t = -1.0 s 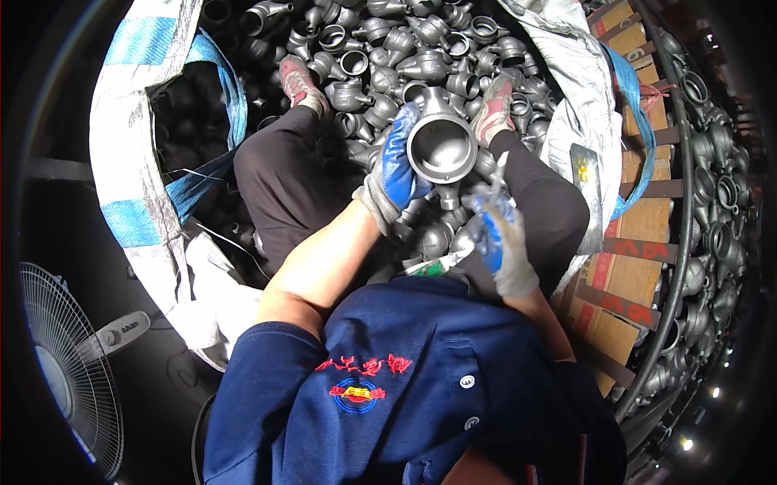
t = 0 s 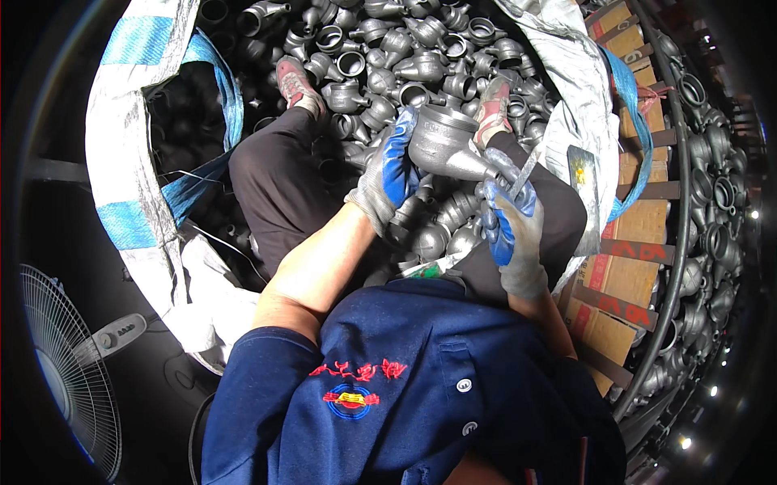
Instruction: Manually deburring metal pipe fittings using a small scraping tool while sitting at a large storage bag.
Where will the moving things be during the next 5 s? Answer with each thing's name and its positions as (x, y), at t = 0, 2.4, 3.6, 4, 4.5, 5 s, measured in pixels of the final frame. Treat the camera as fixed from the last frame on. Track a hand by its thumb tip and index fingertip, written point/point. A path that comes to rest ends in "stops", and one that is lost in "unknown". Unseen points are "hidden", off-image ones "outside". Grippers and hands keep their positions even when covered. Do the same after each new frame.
small flat metal scraper: (523, 176) (538, 155) (589, 238) (584, 246) (586, 249) (541, 153)
gray metal pipe fitting: (447, 144) (476, 154) hidden hidden hidden hidden
left hand: (407, 112)/(438, 111) (412, 127)/(428, 136) (402, 144)/(412, 154) (406, 140)/(418, 147) (412, 144)/(416, 147) (403, 117)/(412, 129)
right hand: (495, 191)/(493, 164) (523, 162)/(506, 155) (585, 248)/(589, 235) (583, 255)/(584, 254) (583, 255)/(581, 253) (543, 182)/(522, 167)

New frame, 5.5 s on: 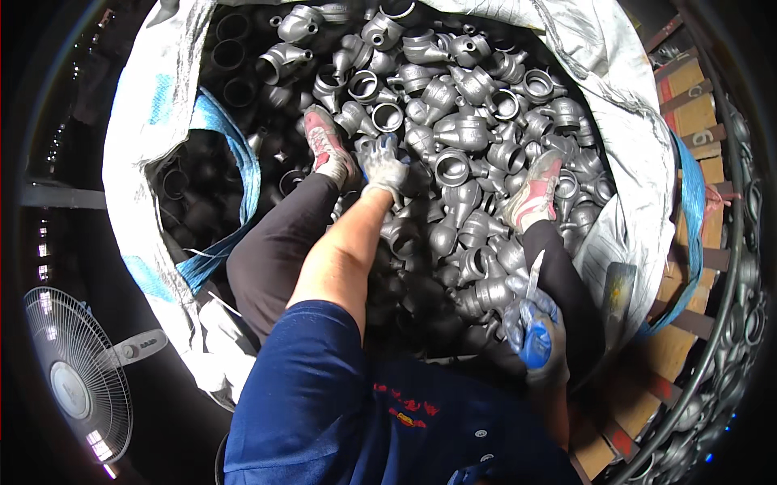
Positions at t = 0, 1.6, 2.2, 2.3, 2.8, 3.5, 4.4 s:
small flat metal scraper: (534, 278) (587, 286) (535, 327) (535, 331) (550, 325) (555, 297) (551, 296)
gray metal pipe fitting: hidden (469, 312) (463, 255) (464, 256) (477, 260) stops
left hand: (404, 160)/(389, 139) (474, 262)/(505, 263) (431, 205)/(471, 200) (432, 205)/(474, 202) (437, 210)/(479, 210) (440, 222)/(454, 214) (443, 228)/(465, 222)
right hand: (528, 304)/(516, 295) (544, 297)/(546, 265) (490, 344)/(496, 306) (490, 348)/(501, 306) (508, 335)/(522, 300) (525, 315)/(526, 283) (519, 316)/(522, 295)

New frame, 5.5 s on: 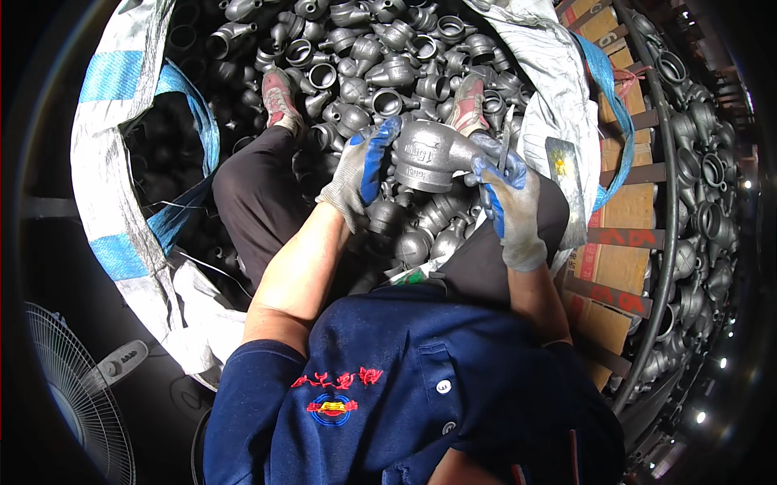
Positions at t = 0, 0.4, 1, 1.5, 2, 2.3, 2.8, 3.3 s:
small flat metal scraper: (505, 143) (515, 129) (463, 161) (452, 165) (455, 166) (460, 151) (506, 141) (486, 158)
gray metal pipe fitting: (432, 155) (451, 174) (429, 154) (427, 154) (429, 156) (428, 159) (442, 185) (437, 190)
left hand: (396, 120)/(415, 125) (450, 192)/(454, 132) (437, 185)/(426, 120) (437, 186)/(425, 122) (436, 188)/(423, 121) (439, 192)/(431, 123) (440, 210)/(450, 148) (446, 193)/(454, 158)
right hand: (482, 161)/(480, 142) (496, 154)/(485, 139) (500, 199)/(486, 170) (487, 199)/(478, 173) (490, 198)/(480, 174) (492, 196)/(482, 172) (465, 170)/(465, 140) (447, 182)/(451, 157)

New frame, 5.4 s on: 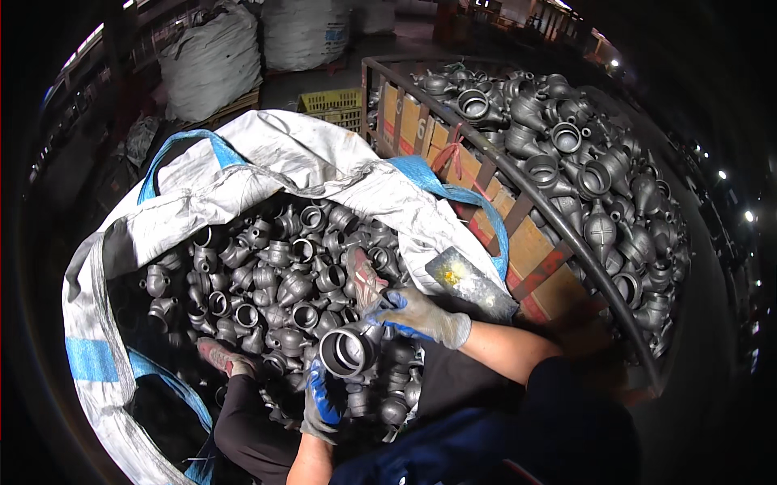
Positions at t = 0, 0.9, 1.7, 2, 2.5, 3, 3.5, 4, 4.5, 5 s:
small flat metal scraper: (378, 306) (369, 282) (362, 310) (362, 311) (360, 315) (355, 316) (373, 299) (393, 315) (380, 340) (369, 353)
gray metal pipe fitting: hidden hidden (295, 341) (295, 341) (295, 344) (299, 345) (342, 357) (341, 355) (332, 363) (333, 371)
left hand: (325, 366)/(339, 354) (296, 322)/(301, 320) (277, 355)/(282, 359) (299, 349)/(303, 345) (287, 358)/(289, 352) (289, 352)/(292, 343) (323, 343)/(330, 346) (314, 365)/(326, 351) (299, 356)/(300, 344) (310, 355)/(299, 340)
right hand: (375, 316)/(371, 311) (383, 296)/(371, 297) (370, 327)/(365, 331) (373, 330)/(369, 334) (367, 332)/(365, 339) (360, 328)/(350, 327) (361, 330)/(351, 323) (375, 332)/(365, 324) (371, 356)/(360, 351) (374, 375)/(370, 375)

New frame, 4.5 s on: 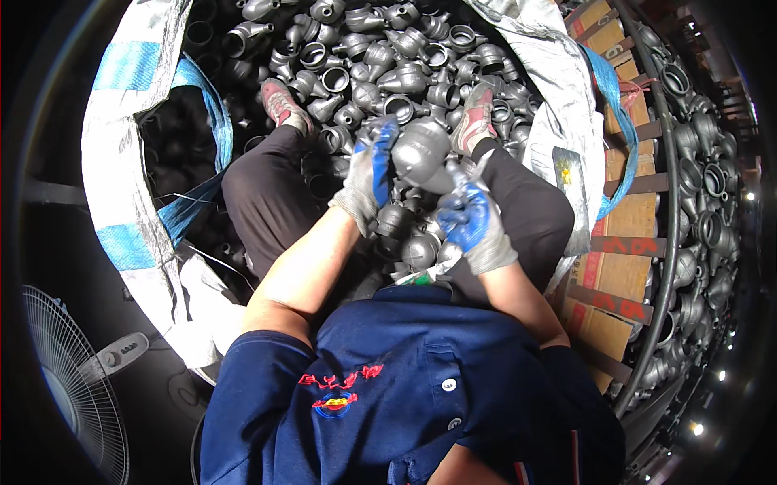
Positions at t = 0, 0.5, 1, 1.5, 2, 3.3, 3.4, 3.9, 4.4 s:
small flat metal scraper: (480, 170) (455, 175) (462, 161) (455, 157) (448, 152) (447, 151) (442, 153) (443, 148) (445, 156)
gray metal pipe fitting: (424, 154) (416, 164) (420, 170) (424, 164) (410, 148) (413, 148) (411, 147) (415, 152) (416, 153)
left hand: (397, 124)/(402, 116) (410, 130)/(406, 111) (422, 135)/(416, 106) (412, 134)/(428, 133) (411, 144)/(400, 110) (413, 143)/(396, 107) (411, 142)/(399, 110) (407, 131)/(409, 112) (415, 138)/(411, 111)
right hand: (460, 177)/(452, 166) (444, 199)/(438, 196) (450, 184)/(442, 171) (476, 168)/(475, 142) (470, 202)/(466, 165) (479, 196)/(472, 169) (476, 198)/(466, 171) (464, 200)/(459, 174) (479, 194)/(474, 170)

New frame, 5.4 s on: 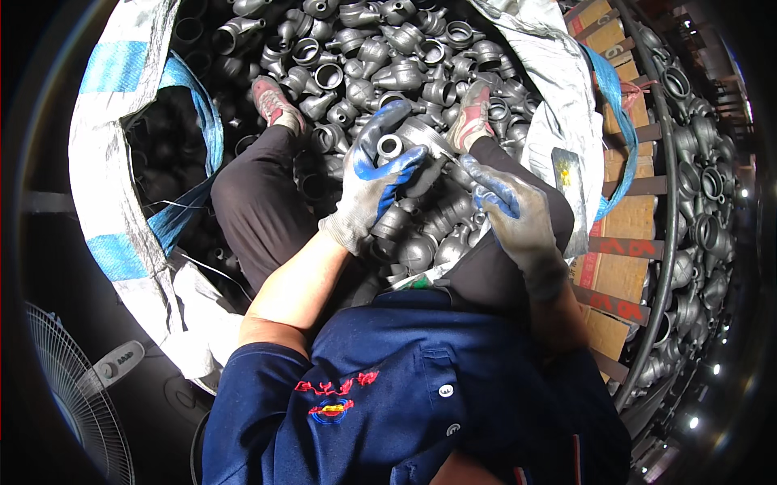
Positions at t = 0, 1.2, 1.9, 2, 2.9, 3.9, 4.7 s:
small flat metal scraper: (448, 154) (442, 160) (443, 173) (447, 171) (445, 173) (442, 180) (445, 184)
left hand: (422, 154)/(405, 112) (406, 137)/(405, 113) (411, 142)/(408, 113) (405, 136)/(406, 109) (406, 139)/(412, 111) (404, 133)/(419, 118) (411, 140)/(414, 112)
right hand: (484, 200)/(475, 171) (464, 209)/(463, 181) (487, 210)/(474, 184) (489, 215)/(472, 191) (487, 223)/(470, 198) (481, 220)/(472, 193) (483, 219)/(468, 191)

